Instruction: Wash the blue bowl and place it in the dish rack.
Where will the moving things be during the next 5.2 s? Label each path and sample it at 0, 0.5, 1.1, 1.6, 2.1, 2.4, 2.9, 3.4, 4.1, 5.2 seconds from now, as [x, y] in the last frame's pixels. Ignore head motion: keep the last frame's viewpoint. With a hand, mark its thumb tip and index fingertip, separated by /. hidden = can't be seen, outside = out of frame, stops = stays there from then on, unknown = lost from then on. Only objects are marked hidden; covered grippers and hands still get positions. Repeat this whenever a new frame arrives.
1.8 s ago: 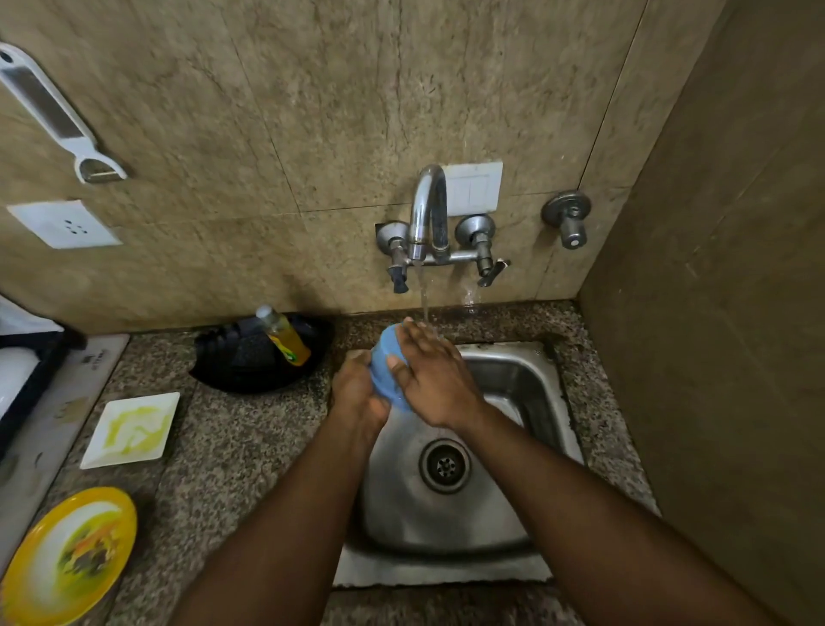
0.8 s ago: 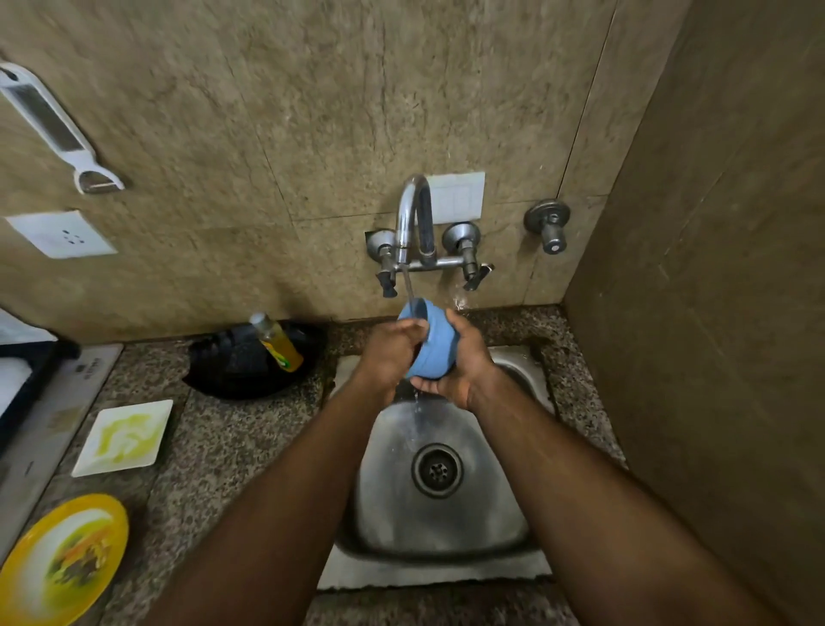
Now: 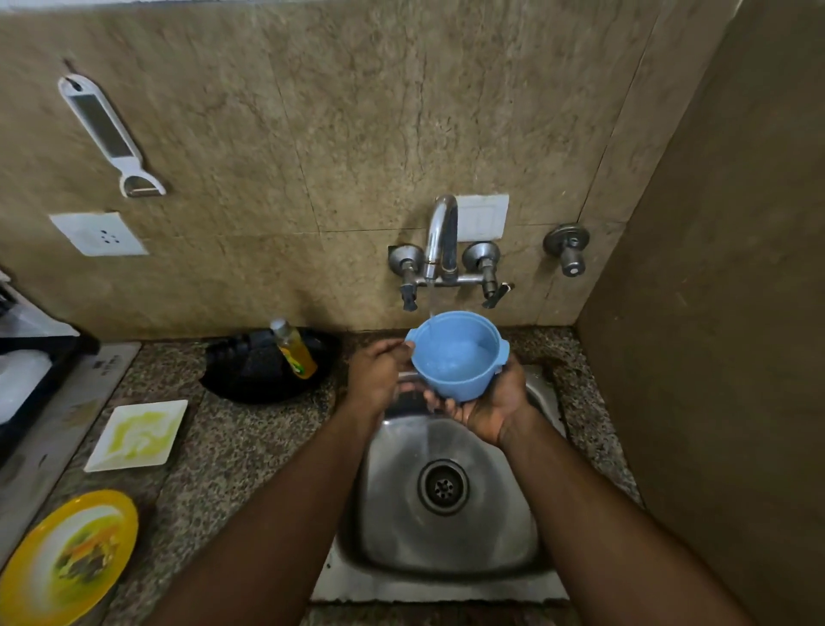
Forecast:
blue plastic bowl: [458, 355] [407, 357] [402, 342] [404, 360] [420, 363] [420, 355] [429, 351] [435, 352] [425, 360] [191, 439]
left hand: [413, 347]/[412, 349] [378, 330]/[381, 343] [380, 321]/[382, 324] [375, 368]/[376, 321] [414, 392]/[412, 342] [416, 374]/[409, 332] [406, 380]/[402, 323] [418, 391]/[404, 326] [406, 397]/[390, 336] [134, 416]/[176, 448]
right hand: [483, 340]/[436, 357] [428, 344]/[400, 371] [437, 338]/[430, 335] [494, 297]/[498, 298] [478, 320]/[500, 267] [473, 356]/[495, 297] [464, 363]/[451, 323] [480, 364]/[477, 311] [471, 370]/[464, 317] [220, 452]/[202, 402]

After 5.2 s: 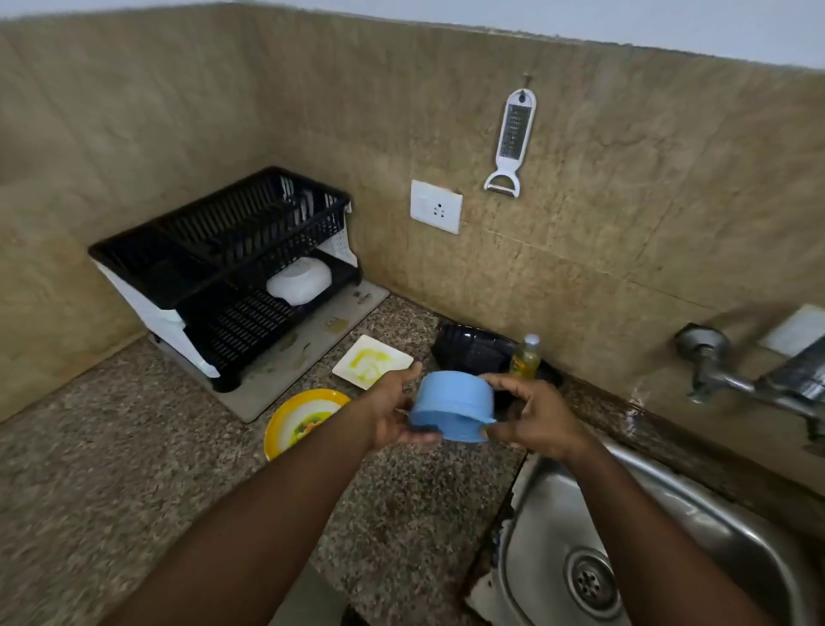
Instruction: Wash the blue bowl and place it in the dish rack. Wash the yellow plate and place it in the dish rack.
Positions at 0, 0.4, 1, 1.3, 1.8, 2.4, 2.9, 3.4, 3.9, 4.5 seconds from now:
blue plastic bowl: [452, 405] [467, 404] [358, 363] [289, 322] [249, 316] [245, 328] [245, 322] [245, 316] [245, 316] hidden
yellow-rimmed picture plate: [304, 423] [304, 423] [304, 423] [304, 423] [304, 423] [304, 423] [304, 423] [315, 434] [467, 465] [698, 512]
left hand: [425, 363]/[428, 402] [457, 376]/[449, 382] [314, 326]/[301, 316] [213, 288]/[233, 250] [216, 280]/[232, 254] [217, 279]/[232, 254] [240, 298]/[250, 278] [281, 431]/[270, 427] [433, 438]/[425, 440] [643, 476]/[658, 482]
right hand: [484, 434]/[481, 383] [502, 416]/[500, 415] [373, 351]/[382, 371] [293, 308]/[308, 326] [250, 298]/[262, 304] [255, 290]/[271, 286] [271, 329]/[283, 341] [352, 422]/[359, 414] [518, 465]/[506, 463] outside

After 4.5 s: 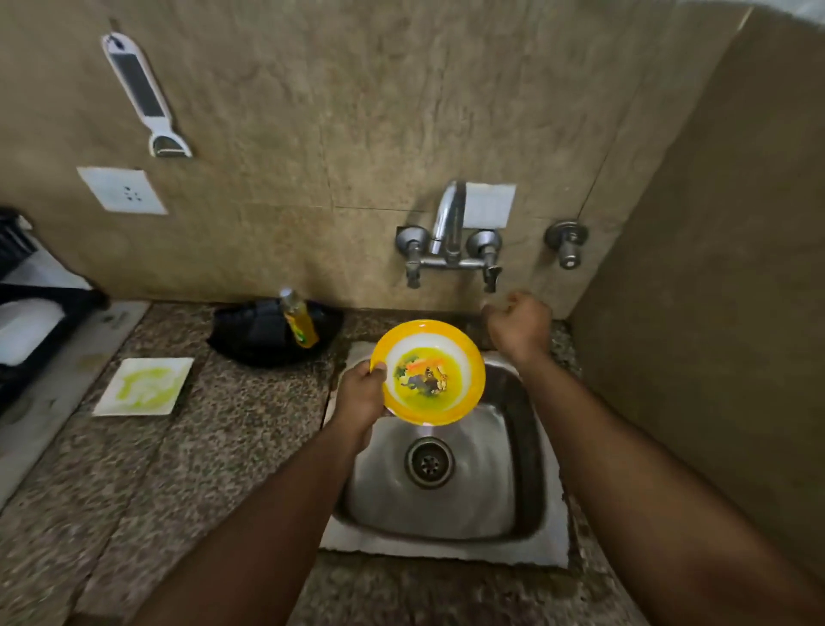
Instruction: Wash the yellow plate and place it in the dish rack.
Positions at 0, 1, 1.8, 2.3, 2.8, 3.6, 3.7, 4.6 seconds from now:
yellow-rimmed picture plate: [427, 372] [410, 374] [413, 362] [406, 362] [393, 360] [405, 367] [400, 362] [410, 352]
left hand: [382, 365]/[395, 364] [364, 357]/[379, 361] [371, 338]/[381, 348] [363, 338]/[373, 348] [351, 331]/[357, 331] [397, 310]/[386, 330] [387, 299]/[380, 315] [383, 314]/[367, 339]
right hand: [484, 301]/[499, 308] [493, 265]/[496, 279] [488, 267]/[492, 279] [452, 296]/[460, 315] [426, 332]/[418, 338] [407, 310]/[409, 315] [417, 317]/[409, 310] [435, 304]/[432, 325]

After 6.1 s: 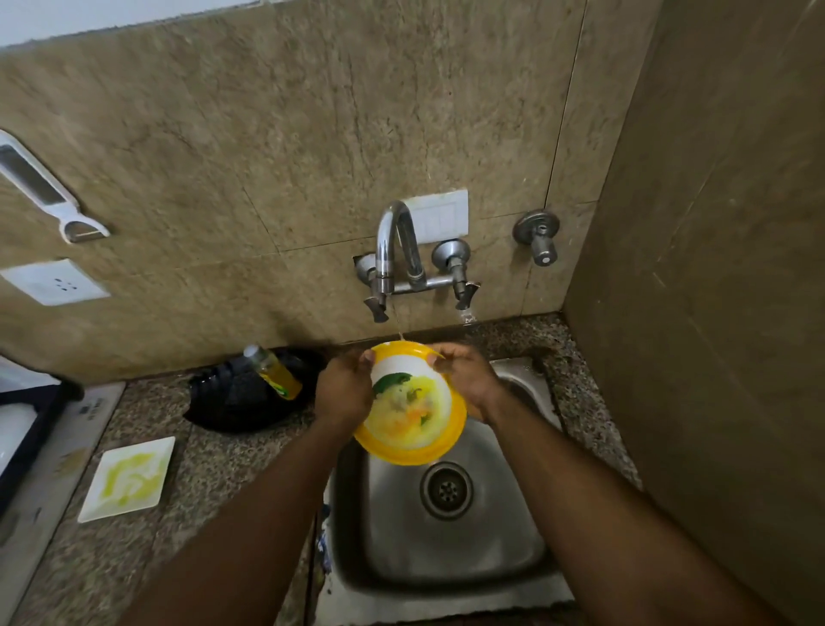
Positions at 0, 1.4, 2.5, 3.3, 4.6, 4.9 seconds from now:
yellow-rimmed picture plate: [407, 403] [419, 396] [391, 390] [401, 398] [443, 398] [457, 406]
left hand: [365, 346]/[369, 356] [379, 347]/[386, 358] [345, 343]/[350, 357] [360, 358]/[369, 369] [427, 403]/[395, 382] [433, 403]/[402, 370]
right hand: [428, 358]/[421, 359] [460, 273]/[461, 298] [418, 360]/[407, 354] [428, 415]/[452, 361] [461, 389]/[463, 366] [484, 397]/[487, 373]

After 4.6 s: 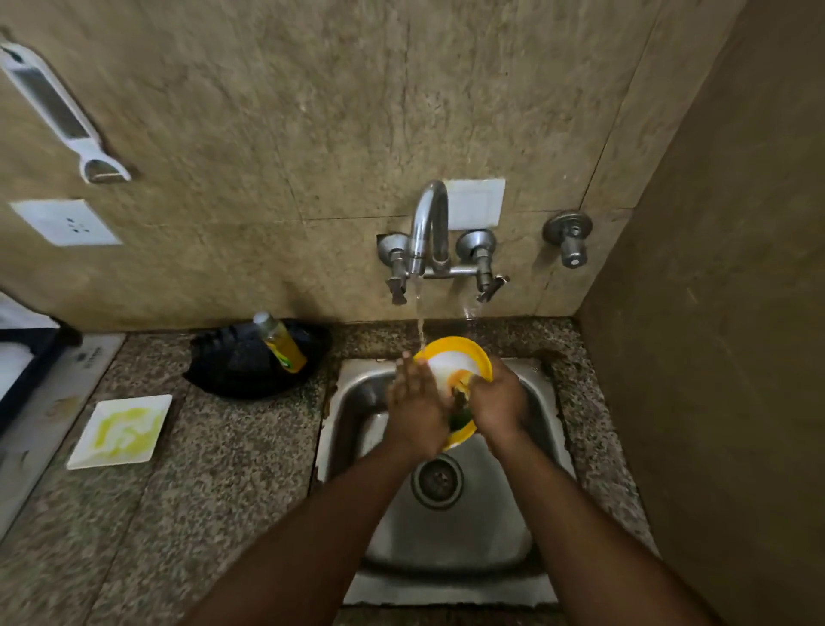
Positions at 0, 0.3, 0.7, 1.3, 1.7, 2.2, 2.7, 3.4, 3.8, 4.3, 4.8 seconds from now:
yellow-rimmed picture plate: [452, 388] [465, 398] [465, 358] [424, 384] [417, 396] [433, 407] [441, 387] [425, 369] [424, 381] [428, 384] [412, 387]
left hand: [435, 392]/[403, 367] [440, 393]/[411, 356] [454, 404]/[442, 368] [388, 362]/[404, 385] [378, 376]/[390, 380] [394, 393]/[406, 407] [398, 375]/[412, 385] [396, 372]/[406, 369] [392, 383]/[401, 376] [398, 372]/[410, 378] [377, 360]/[391, 371]
right hand: [473, 382]/[476, 359] [496, 393]/[501, 369] [499, 364]/[513, 348] [437, 406]/[457, 376] [419, 414]/[430, 383] [418, 422]/[437, 394] [433, 412]/[444, 387] [399, 382]/[426, 364] [396, 365]/[409, 353] [399, 356]/[422, 354] [386, 395]/[377, 393]

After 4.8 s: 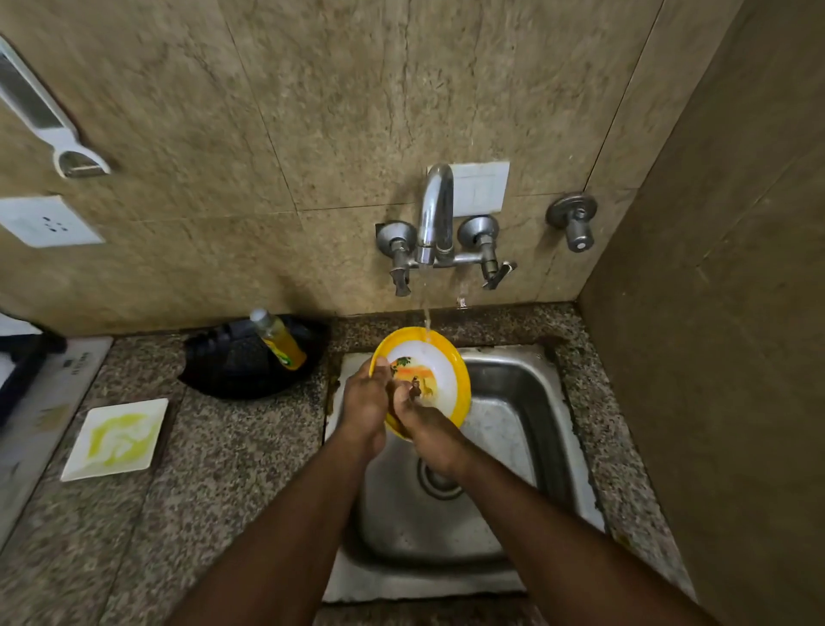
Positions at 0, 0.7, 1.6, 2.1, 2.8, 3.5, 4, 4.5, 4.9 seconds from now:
yellow-rimmed picture plate: [420, 379] [420, 384] [444, 360] [421, 361] [386, 355] [451, 355] [439, 346] [410, 379] [430, 359]
left hand: [383, 353]/[397, 364] [394, 368]/[395, 366] [469, 403]/[441, 359] [419, 424]/[448, 390] [406, 394]/[404, 392] [460, 422]/[443, 349] [412, 389]/[412, 363] [413, 396]/[391, 385] [418, 346]/[450, 364]
right hand: [395, 390]/[384, 388] [466, 383]/[483, 330] [479, 351]/[479, 346] [455, 345]/[458, 340] [424, 350]/[405, 359] [485, 329]/[479, 339] [480, 348]/[475, 340] [445, 372]/[435, 374] [442, 385]/[429, 343]

